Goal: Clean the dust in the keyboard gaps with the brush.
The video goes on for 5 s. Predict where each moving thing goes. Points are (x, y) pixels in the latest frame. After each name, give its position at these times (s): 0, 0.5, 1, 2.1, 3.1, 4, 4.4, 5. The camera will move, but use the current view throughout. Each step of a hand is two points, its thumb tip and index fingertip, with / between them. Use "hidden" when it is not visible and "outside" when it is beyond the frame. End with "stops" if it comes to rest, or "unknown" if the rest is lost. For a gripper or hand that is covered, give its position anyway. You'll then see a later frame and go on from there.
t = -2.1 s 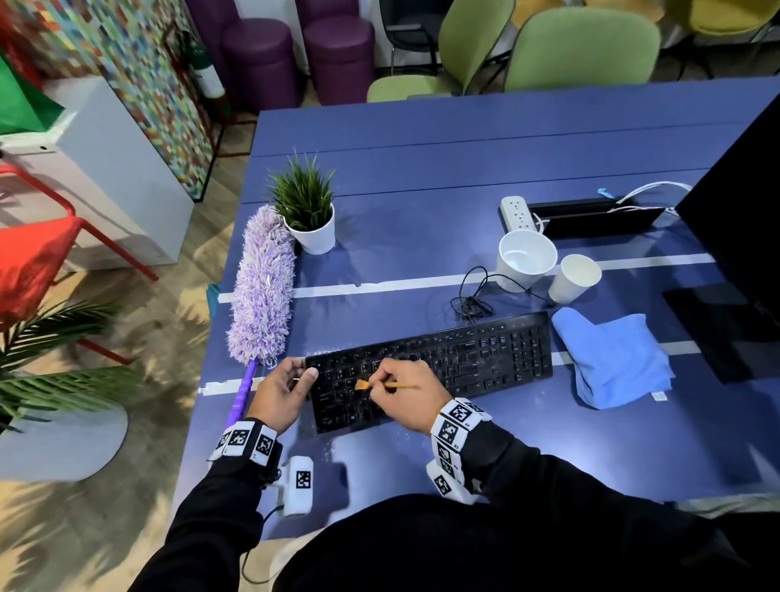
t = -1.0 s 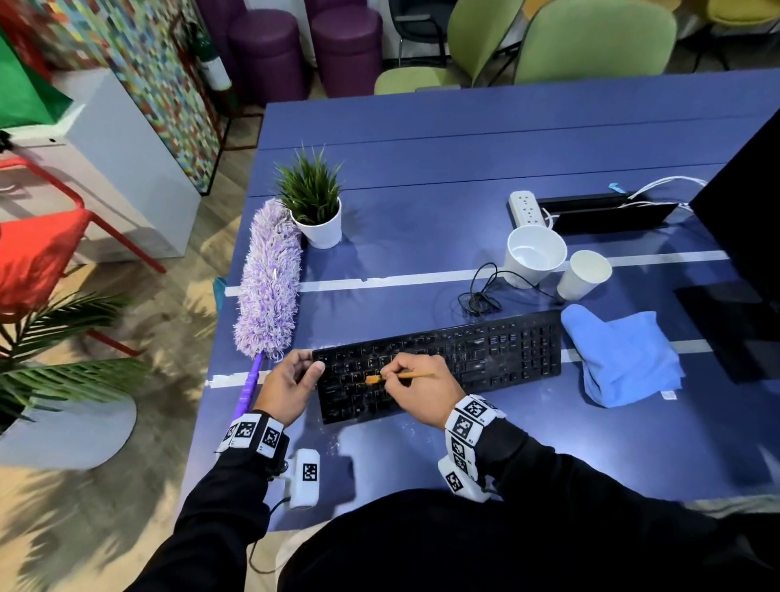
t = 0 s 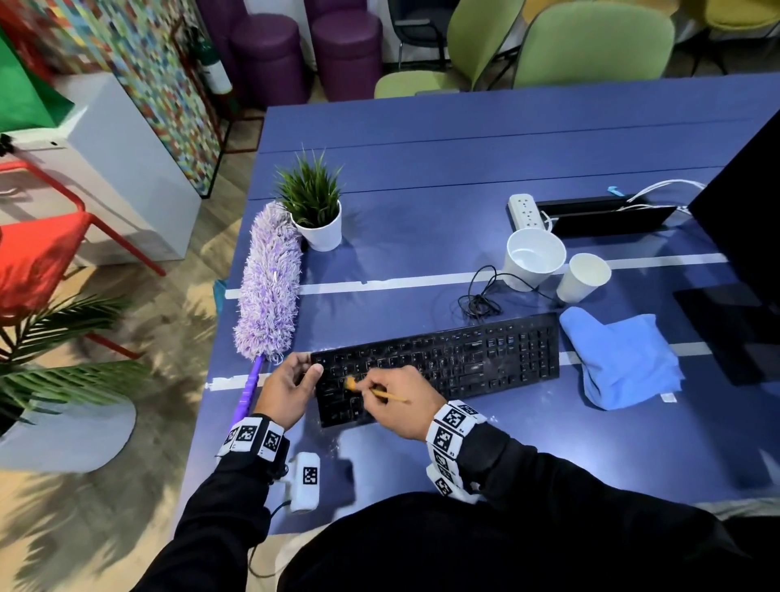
small wooden paintbrush: (379, 392) (404, 367) (364, 379) (361, 415) (435, 365) (396, 363) (385, 368) (473, 327)
right hand: (366, 389)/(356, 389) (391, 363)/(384, 370) (345, 377)/(338, 379) (350, 416)/(340, 421) (426, 369)/(422, 365) (390, 357)/(389, 365) (379, 367)/(377, 371) (467, 318)/(465, 332)

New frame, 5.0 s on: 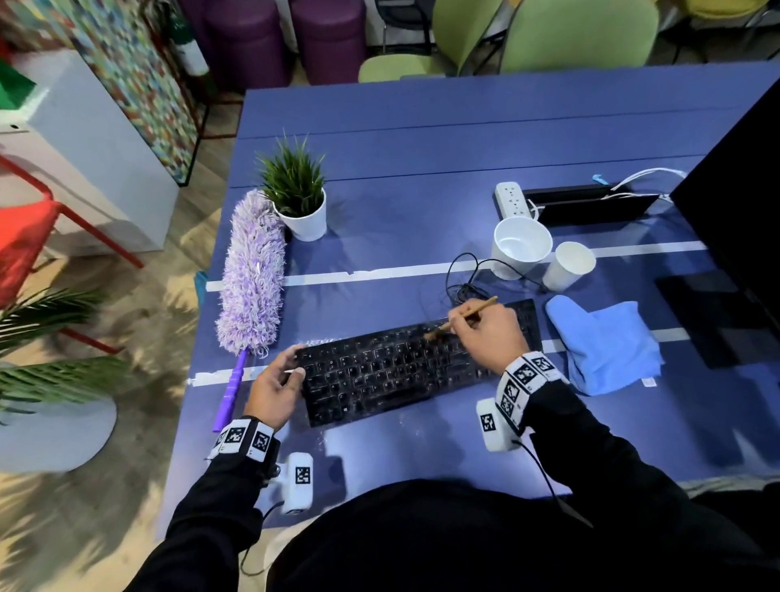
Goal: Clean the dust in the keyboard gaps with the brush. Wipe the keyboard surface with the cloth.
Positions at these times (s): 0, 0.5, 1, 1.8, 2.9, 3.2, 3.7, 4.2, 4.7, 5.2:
black keyboard: (420, 361) (419, 362) (418, 364) (396, 383) (406, 376) stops
small wooden paintbrush: (462, 317) (469, 349) (455, 370) (553, 368) (558, 373) stops
blue cloth: (604, 344) (604, 344) (604, 344) (604, 344) (484, 348) (442, 372) (472, 360) (483, 338) (507, 363) (495, 388)
left hand: (302, 371)/(304, 347) (303, 372)/(308, 348) (302, 375)/(307, 351) (286, 401)/(279, 392) (356, 430)/(319, 370) (358, 434)/(328, 372) stops
right hand: (456, 309)/(454, 323) (460, 348)/(459, 358) (452, 372)/(447, 380) (571, 412)/(545, 383) (514, 309)/(515, 302) (432, 380)/(429, 357) (484, 380)/(464, 338) (486, 333)/(469, 311) (518, 391)/(506, 358) (526, 436)/(499, 393)

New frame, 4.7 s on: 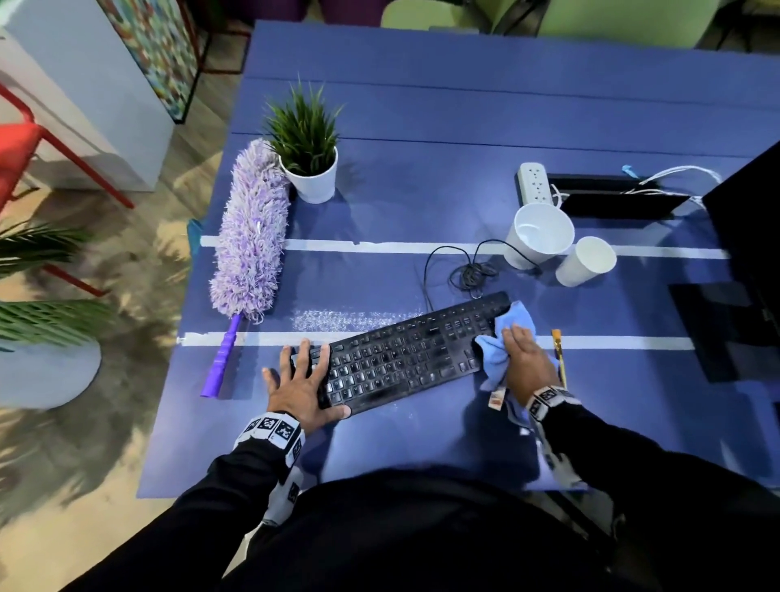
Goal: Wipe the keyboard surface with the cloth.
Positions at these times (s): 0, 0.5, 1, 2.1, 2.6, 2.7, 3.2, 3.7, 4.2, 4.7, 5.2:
blue cloth: (507, 354) (492, 379) (426, 402) (336, 375) (373, 380) (370, 378) (314, 394) (383, 376) (290, 418) (412, 387) (292, 414)
left hand: (352, 409)/(325, 346) (351, 410)/(326, 346) (352, 413)/(329, 346) (336, 424)/(302, 352) (405, 406)/(388, 346) (392, 386)/(381, 339) (316, 398)/(326, 355) (373, 385)/(398, 342) (268, 441)/(318, 397) (402, 391)/(435, 353) (282, 422)/(334, 395)
right hand: (516, 384)/(508, 349) (519, 430)/(496, 384) (445, 404)/(418, 381) (334, 390)/(314, 355) (438, 361)/(428, 334) (441, 358)/(429, 332) (436, 359)/(430, 331) (441, 362)/(430, 330) (444, 369)/(456, 326) stops

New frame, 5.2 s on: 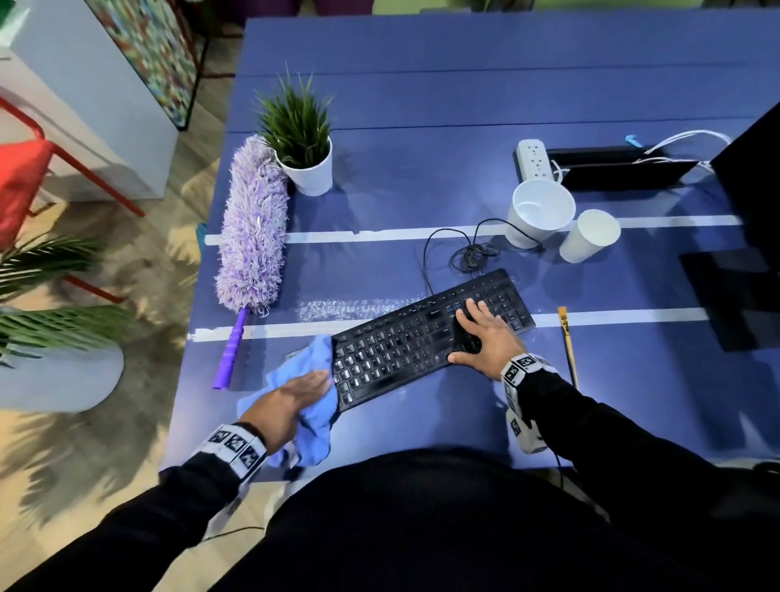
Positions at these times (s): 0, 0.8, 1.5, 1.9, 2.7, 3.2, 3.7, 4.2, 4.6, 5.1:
blue cloth: (299, 400) (376, 390) (356, 398) (430, 363) (421, 343) (494, 229) (541, 191) (535, 198) (540, 208) (540, 208)
left hand: (292, 410)/(340, 381) (367, 410)/(396, 392) (359, 401)/(377, 396) (440, 376)/(443, 323) (346, 408)/(337, 338) (345, 407)/(333, 336) (346, 405)/(332, 335) (343, 408)/(331, 337) (345, 408)/(330, 336) (330, 400)/(328, 323)
right hand: (449, 354)/(459, 309) (450, 353)/(458, 309) (450, 356)/(458, 311) (454, 374)/(454, 308) (430, 357)/(408, 327) (510, 220)/(517, 222) (492, 184)/(517, 203) (539, 215)/(540, 214) (546, 245)/(548, 240) (578, 368)/(583, 372)

